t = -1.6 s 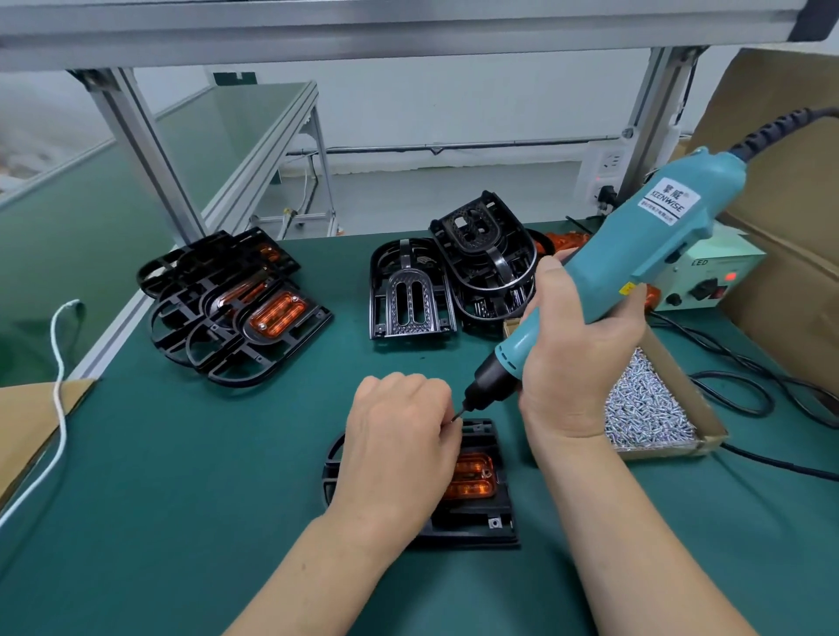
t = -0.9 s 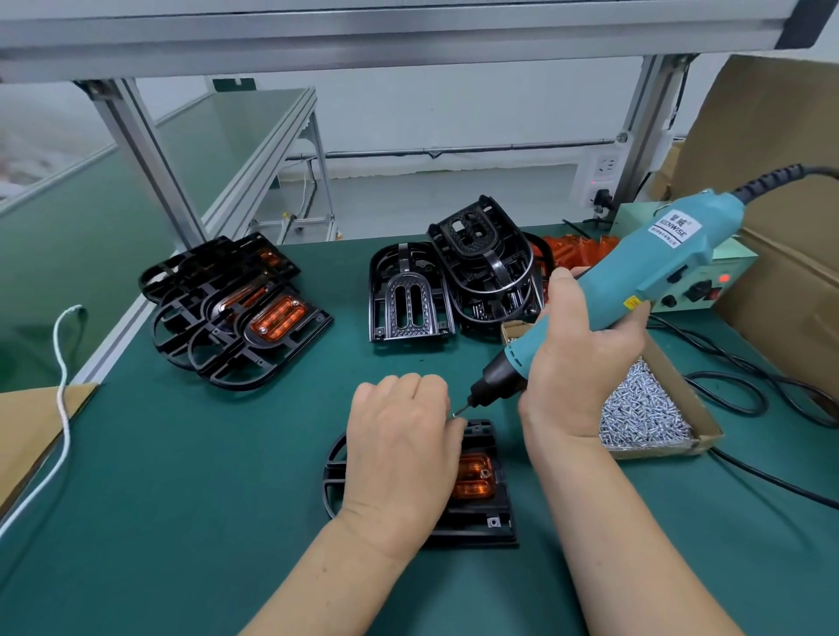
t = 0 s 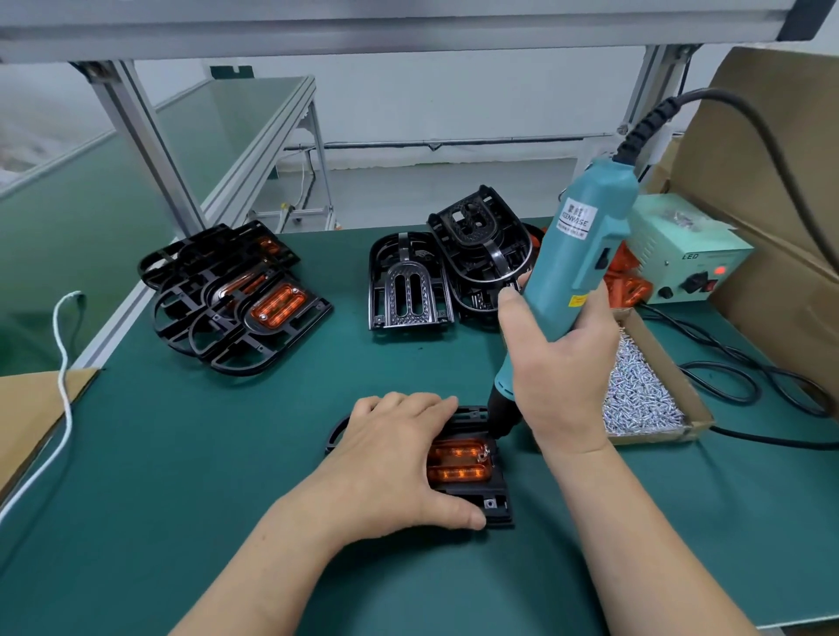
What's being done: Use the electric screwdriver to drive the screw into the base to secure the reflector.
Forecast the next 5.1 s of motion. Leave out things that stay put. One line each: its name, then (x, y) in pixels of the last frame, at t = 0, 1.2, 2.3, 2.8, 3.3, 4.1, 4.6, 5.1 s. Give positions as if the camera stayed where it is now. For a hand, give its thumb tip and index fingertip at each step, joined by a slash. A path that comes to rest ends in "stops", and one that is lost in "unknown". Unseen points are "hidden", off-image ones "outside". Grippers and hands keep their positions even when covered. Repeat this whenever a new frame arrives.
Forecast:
teal electric screwdriver: (566, 278) (522, 294) (585, 277) (651, 313) (648, 322) (632, 321) (634, 319) (622, 319)
small silver screw: hidden hidden hidden hidden hidden (536, 401) (527, 396) (520, 396)
left hand: (488, 521)/(462, 386) (496, 520)/(460, 388) (499, 521)/(460, 390) (512, 414)/(487, 358) (550, 368)/(554, 372) (537, 405)/(530, 408) (526, 398)/(521, 406) (509, 391)/(507, 398)
right hand: (507, 290)/(537, 295) (469, 313)/(482, 305) (508, 298)/(515, 273) (624, 279)/(634, 287) (633, 287)/(626, 294) (616, 283)/(615, 293) (614, 284)/(616, 294) (598, 282)/(603, 291)

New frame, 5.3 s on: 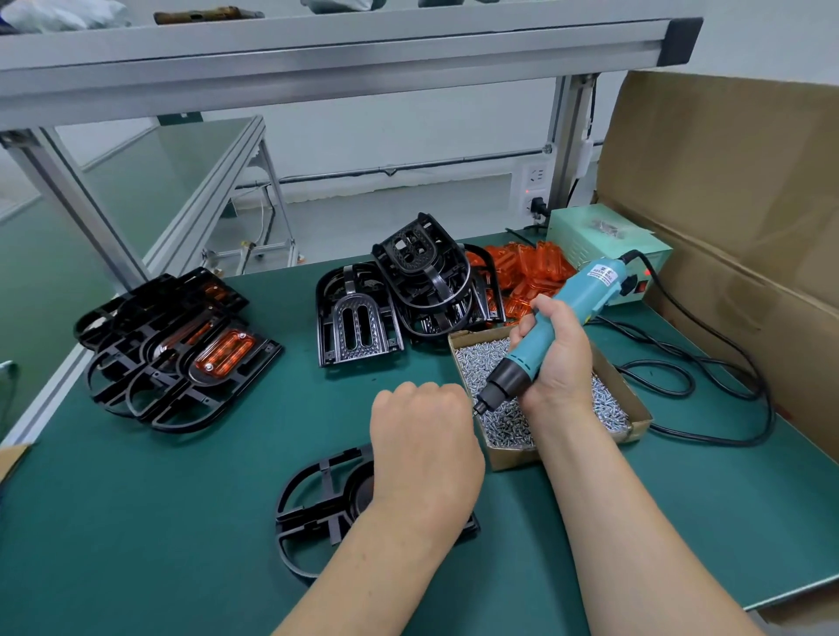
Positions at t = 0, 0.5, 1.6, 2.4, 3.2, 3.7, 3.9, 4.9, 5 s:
teal electric screwdriver: (554, 329) (548, 327) (528, 320) (509, 310) (417, 311) (341, 318) (321, 333) (262, 359) (271, 356)
left hand: (450, 462)/(466, 436) (453, 406)/(451, 414) (444, 412)/(436, 416) (440, 424)/(395, 410) (387, 587)/(368, 427) (385, 585)/(379, 438) (386, 583)/(380, 447) (383, 572)/(359, 444) (383, 575)/(359, 440)
right hand: (528, 298)/(538, 303) (521, 296)/(531, 302) (494, 294)/(509, 298) (473, 283)/(489, 286) (366, 315)/(380, 310) (296, 349)/(312, 338) (276, 362)/(295, 352) (248, 401)/(272, 389) (254, 401)/(280, 390)

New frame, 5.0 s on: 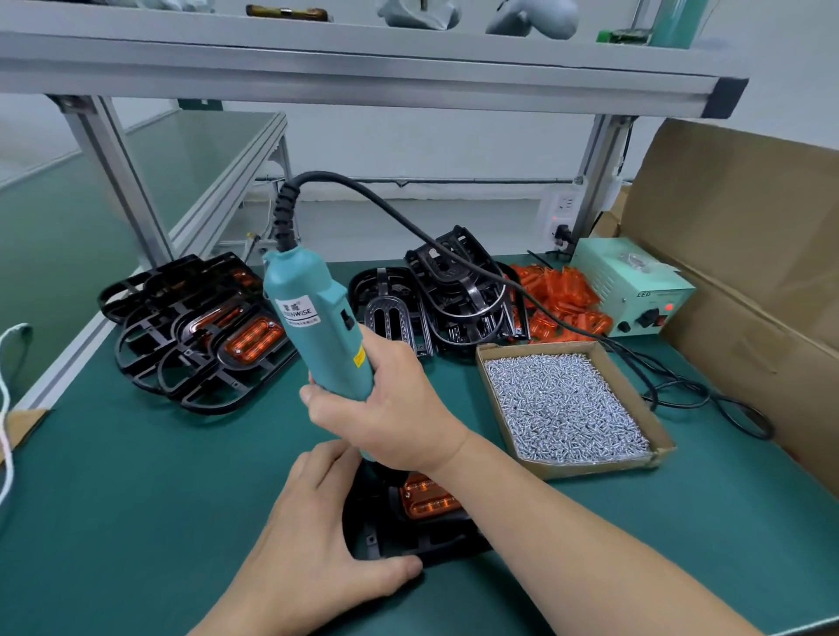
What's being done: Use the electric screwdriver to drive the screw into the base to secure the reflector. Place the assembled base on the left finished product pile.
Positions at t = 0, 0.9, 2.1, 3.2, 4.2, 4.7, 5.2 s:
teal electric screwdriver: (330, 344) (517, 303) (628, 363) (629, 359) (625, 354) (618, 362) (609, 357)
black base with orange reflector: (400, 507) (408, 488) (346, 376) (253, 359) (276, 381) stops
black plastic base: (389, 312) (389, 312) (389, 312) (389, 312) (389, 312) (365, 344) (397, 472)
left hand: (416, 573)/(396, 438) (419, 550)/(373, 421) (368, 423)/(281, 352) (289, 400)/(202, 323) (345, 348)/(356, 341) (369, 258)/(386, 258) (459, 406)/(467, 421)
right hand: (311, 386)/(336, 378) (463, 295)/(474, 287) (608, 329)/(606, 338) (605, 326)/(603, 335) (607, 321)/(628, 339) (586, 342)/(666, 332) (562, 349)/(644, 327)

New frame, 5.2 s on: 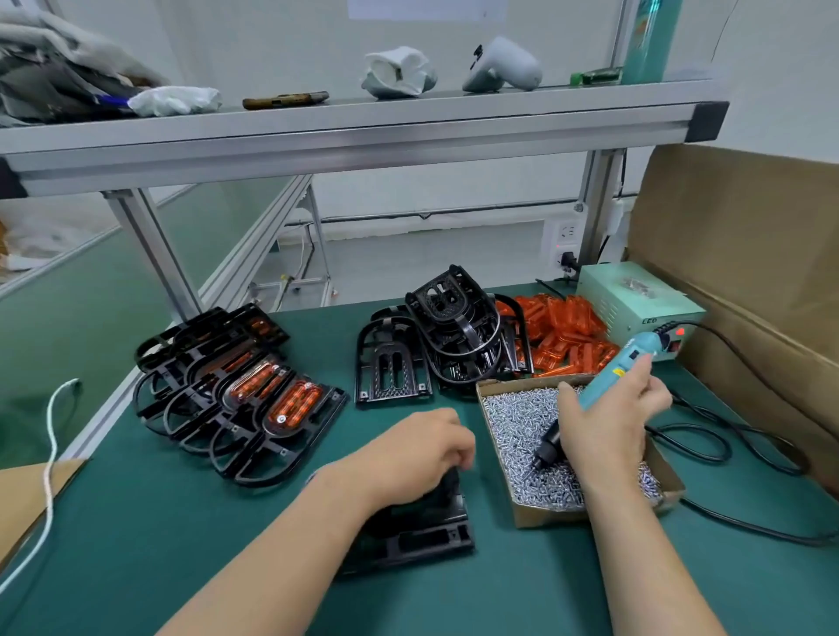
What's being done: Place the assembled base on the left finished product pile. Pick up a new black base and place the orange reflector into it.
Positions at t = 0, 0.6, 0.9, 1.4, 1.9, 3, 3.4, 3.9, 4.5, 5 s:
teal electric screwdriver: (600, 393) (588, 397) stops
orange reflector: hidden hidden hidden hidden (533, 343) (403, 440) (382, 420) (412, 469) (404, 503) (421, 495)
left hand: (454, 447)/(464, 463) (450, 436)/(444, 423) (441, 447)/(434, 431) (434, 523)/(408, 426) (422, 570)/(392, 432) (418, 457)/(406, 419) (414, 436)/(379, 421) (346, 437)/(359, 431) (415, 485)/(413, 472) (418, 484)/(417, 484)
right hand: (562, 384)/(647, 358) (579, 377)/(619, 349) (550, 344)/(549, 338) (560, 357)/(571, 357) (538, 318)/(541, 322) (417, 407)/(417, 411) (398, 421)/(406, 424) (415, 446)/(407, 444) (411, 473)/(413, 470) (562, 380)/(640, 352)

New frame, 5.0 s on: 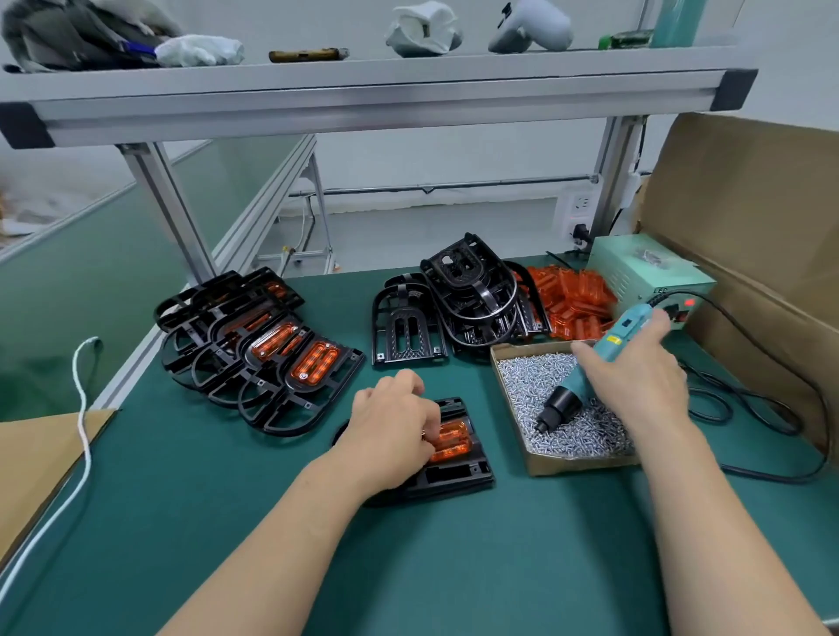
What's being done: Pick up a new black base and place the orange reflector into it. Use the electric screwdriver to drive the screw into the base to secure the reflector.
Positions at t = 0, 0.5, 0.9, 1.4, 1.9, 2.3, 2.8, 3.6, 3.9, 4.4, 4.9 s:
teal electric screwdriver: (598, 363) (628, 341) (630, 333) (650, 332) (650, 331) (650, 330) (649, 333) (688, 332) (691, 332) (671, 327) (652, 316)
orange reflector: (446, 442) (462, 439) (471, 440) (468, 437) (463, 434) (463, 434) (446, 436) stops
small silver screw: hidden hidden hidden hidden hidden hidden hidden (556, 393) (556, 389) (536, 388) (518, 402)
left hand: (437, 437)/(437, 436) (464, 439)/(460, 436) (472, 438)/(460, 440) (459, 432)/(449, 432) (458, 433)/(452, 432) (460, 437)/(455, 438) (490, 407)/(484, 407) (545, 387)/(535, 407) (547, 387)/(552, 393) (535, 391)/(542, 387) (520, 396)/(515, 403)
right hand: (575, 344)/(652, 319) (600, 319)/(614, 330) (608, 308)/(616, 313) (626, 307)/(636, 314) (625, 307)/(637, 313) (629, 307)/(639, 312) (630, 308)/(636, 312) (664, 307)/(674, 310) (670, 304)/(674, 310) (652, 297)/(659, 304) (626, 289)/(636, 296)

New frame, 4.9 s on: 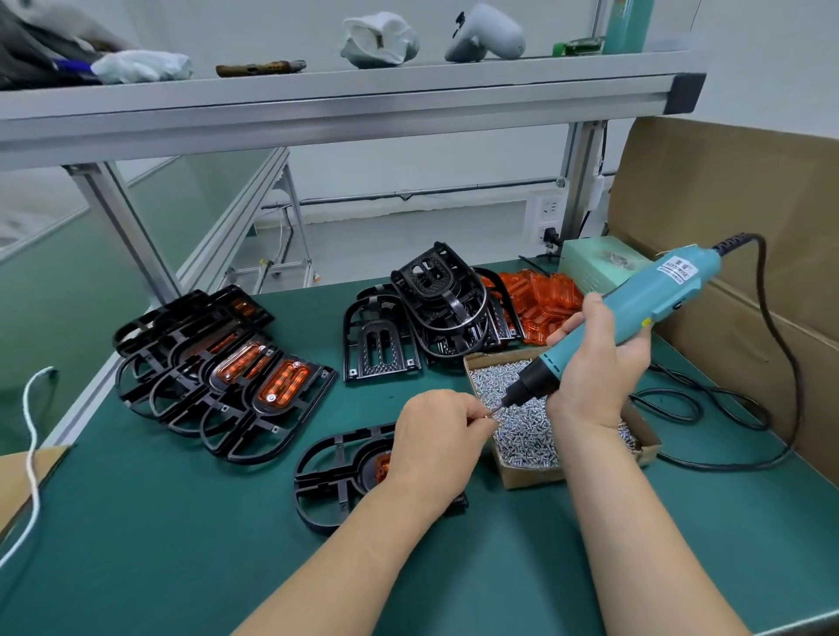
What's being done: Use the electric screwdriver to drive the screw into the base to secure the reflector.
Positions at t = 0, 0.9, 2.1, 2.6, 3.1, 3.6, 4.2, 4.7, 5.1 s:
teal electric screwdriver: (613, 321) (552, 322) (446, 317) (426, 322) (437, 320) (444, 316) (585, 281) (602, 326) (603, 333)
orange reflector: (388, 467) hidden (392, 474) (393, 478) (393, 478) (389, 480) (402, 476) (428, 463) (426, 470)
small silver screw: (490, 413) (449, 437) hidden hidden hidden hidden hidden hidden hidden
left hand: (492, 407)/(487, 415) (453, 432)/(441, 436) (436, 510)/(415, 460) (437, 509)/(414, 462) (437, 507)/(415, 462) (438, 509)/(416, 461) (435, 473)/(417, 461) (425, 462)/(410, 458) (408, 440)/(413, 441)
right hand: (589, 294)/(600, 301) (519, 306)/(537, 314) (409, 329)/(430, 325) (395, 340)/(414, 342) (395, 333)/(407, 322) (405, 335)/(423, 337) (542, 268)/(558, 278) (571, 300)/(582, 308) (574, 302)/(583, 310)

